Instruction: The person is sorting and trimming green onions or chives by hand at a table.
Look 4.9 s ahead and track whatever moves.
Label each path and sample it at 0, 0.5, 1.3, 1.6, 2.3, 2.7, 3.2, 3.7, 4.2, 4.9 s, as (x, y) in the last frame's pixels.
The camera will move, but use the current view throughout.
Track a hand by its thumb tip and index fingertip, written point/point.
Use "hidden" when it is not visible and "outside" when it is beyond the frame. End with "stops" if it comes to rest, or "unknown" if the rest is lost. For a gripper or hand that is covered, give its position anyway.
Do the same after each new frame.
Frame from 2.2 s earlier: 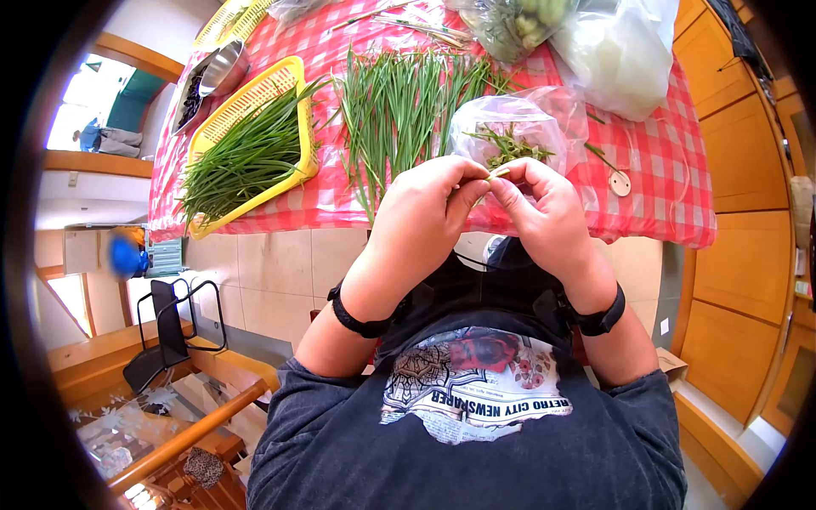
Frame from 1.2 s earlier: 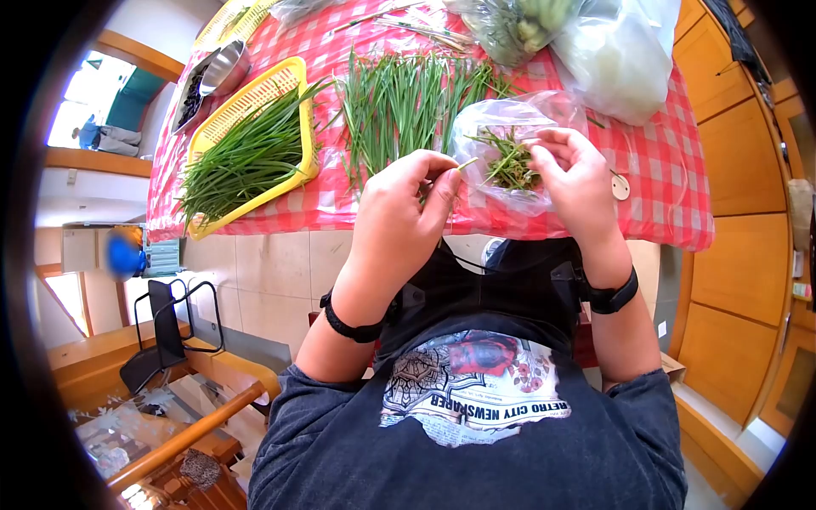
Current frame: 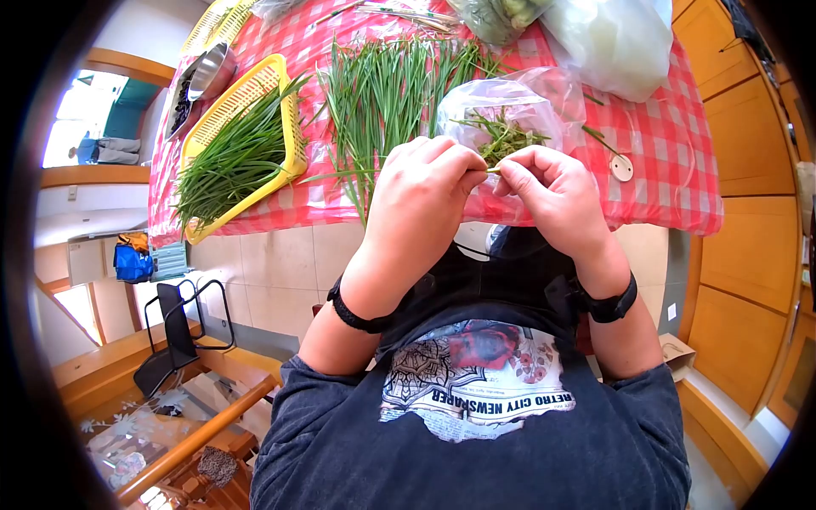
green chive stalk: (488, 171) (483, 161) (475, 163) (478, 160) (452, 151) (460, 153) (474, 171) (461, 182) (475, 194) (478, 196)
left hand: (480, 171)/(474, 165) (476, 163)/(470, 157) (465, 166)/(461, 161) (467, 163)/(462, 157) (444, 153)/(437, 152) (453, 155)/(446, 153) (461, 171)/(461, 165) (429, 192)/(431, 182) (470, 206)/(464, 182) (467, 206)/(456, 197)
right hand: (505, 163)/(498, 168) (521, 147)/(517, 164) (539, 134)/(529, 149) (521, 142)/(515, 138) (531, 142)/(529, 150) (526, 127)/(532, 133) (483, 175)/(485, 167) (545, 149)/(537, 150) (533, 165)/(522, 163) (524, 171)/(521, 172)

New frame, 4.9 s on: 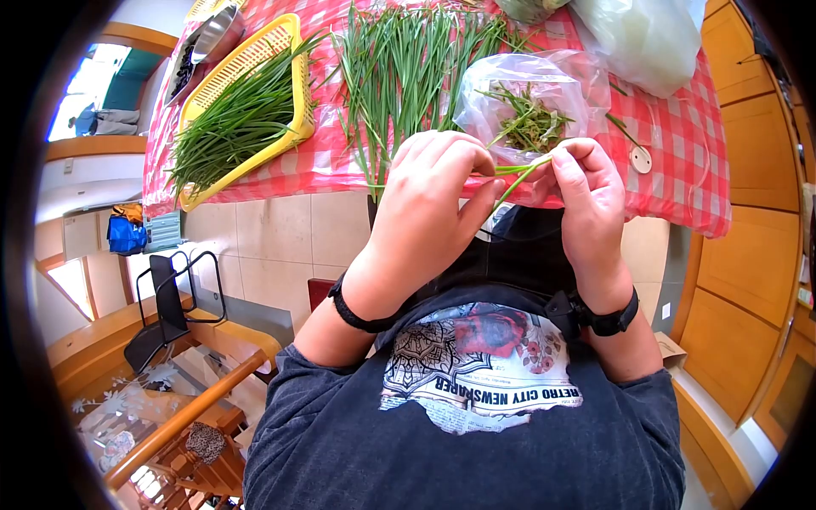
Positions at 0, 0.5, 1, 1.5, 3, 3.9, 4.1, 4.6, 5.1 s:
green chive stalk: (506, 170) (499, 179) (490, 174) (494, 147) (457, 153) (475, 156) (474, 159) (508, 190) (477, 183)
left hand: (494, 179)/(484, 167) (484, 188)/(475, 175) (461, 184)/(456, 178) (363, 176)/(359, 169) (375, 154)/(403, 124) (306, 155)/(343, 147) (328, 159)/(351, 143) (350, 188)/(370, 161) (335, 185)/(367, 193)
right hand: (557, 148)/(552, 149) (546, 164)/(547, 158) (579, 154)/(574, 152) (639, 146)/(628, 141) (643, 149)/(629, 143) (656, 142)/(642, 134) (660, 146)/(644, 138) (673, 150)/(658, 139) (672, 149)/(657, 141)

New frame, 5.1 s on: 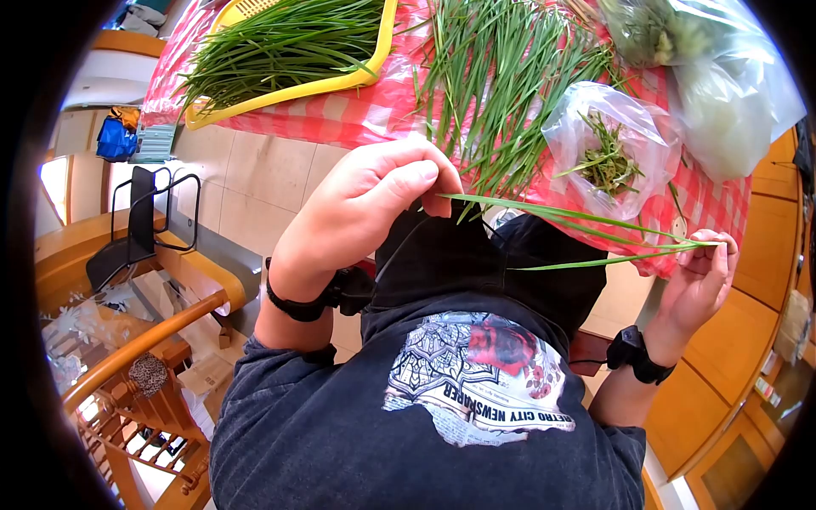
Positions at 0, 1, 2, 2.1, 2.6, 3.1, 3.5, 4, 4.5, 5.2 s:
green chive stalk: (574, 215) (588, 226) (666, 166) (672, 170) (615, 170) (603, 151) (624, 165) (619, 185) (618, 199) (615, 174)
left hand: (432, 164)/(458, 184) (467, 208)/(468, 198) (460, 112)/(460, 112) (463, 100)/(469, 125) (572, 133)/(576, 139) (413, 34)/(449, 44) (559, 201)/(559, 160) (595, 218)/(592, 206) (494, 172)/(489, 171) (581, 216)/(606, 191)
right hand: (724, 244)/(715, 232) (722, 257)/(712, 244) (736, 251)/(727, 238) (736, 247)/(727, 234) (725, 247)/(715, 233) (719, 244)/(709, 232) (704, 224)/(695, 215) (688, 222)/(679, 215) (712, 229)/(702, 223) (692, 223)/(683, 218)

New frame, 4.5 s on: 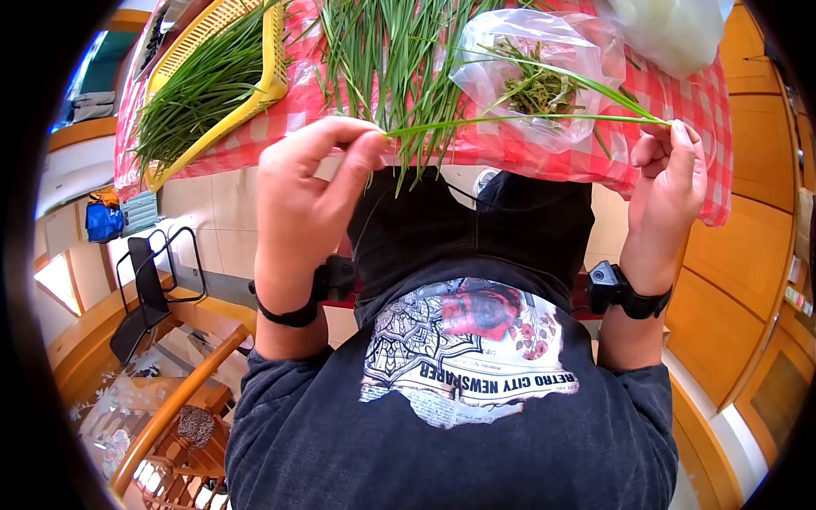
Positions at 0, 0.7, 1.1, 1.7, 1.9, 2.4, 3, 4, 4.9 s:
green chive stalk: (535, 116) (537, 94) (535, 130) (509, 123) (520, 109) (544, 94) (521, 111) (479, 233) hidden
left hand: (378, 136)/(377, 137) (483, 147)/(494, 108) (521, 141)/(520, 128) (494, 140)/(496, 131) (439, 132)/(438, 125) (339, 119)/(329, 115) (394, 134)/(402, 106) (500, 232)/(487, 219) (194, 109)/(209, 111)
right hand: (680, 123)/(666, 120) (648, 120)/(637, 118) (605, 129)/(593, 128) (619, 131)/(606, 131) (654, 130)/(641, 131) (699, 140)/(682, 133) (714, 147)/(692, 139) (583, 222)/(583, 164) (636, 121)/(622, 143)

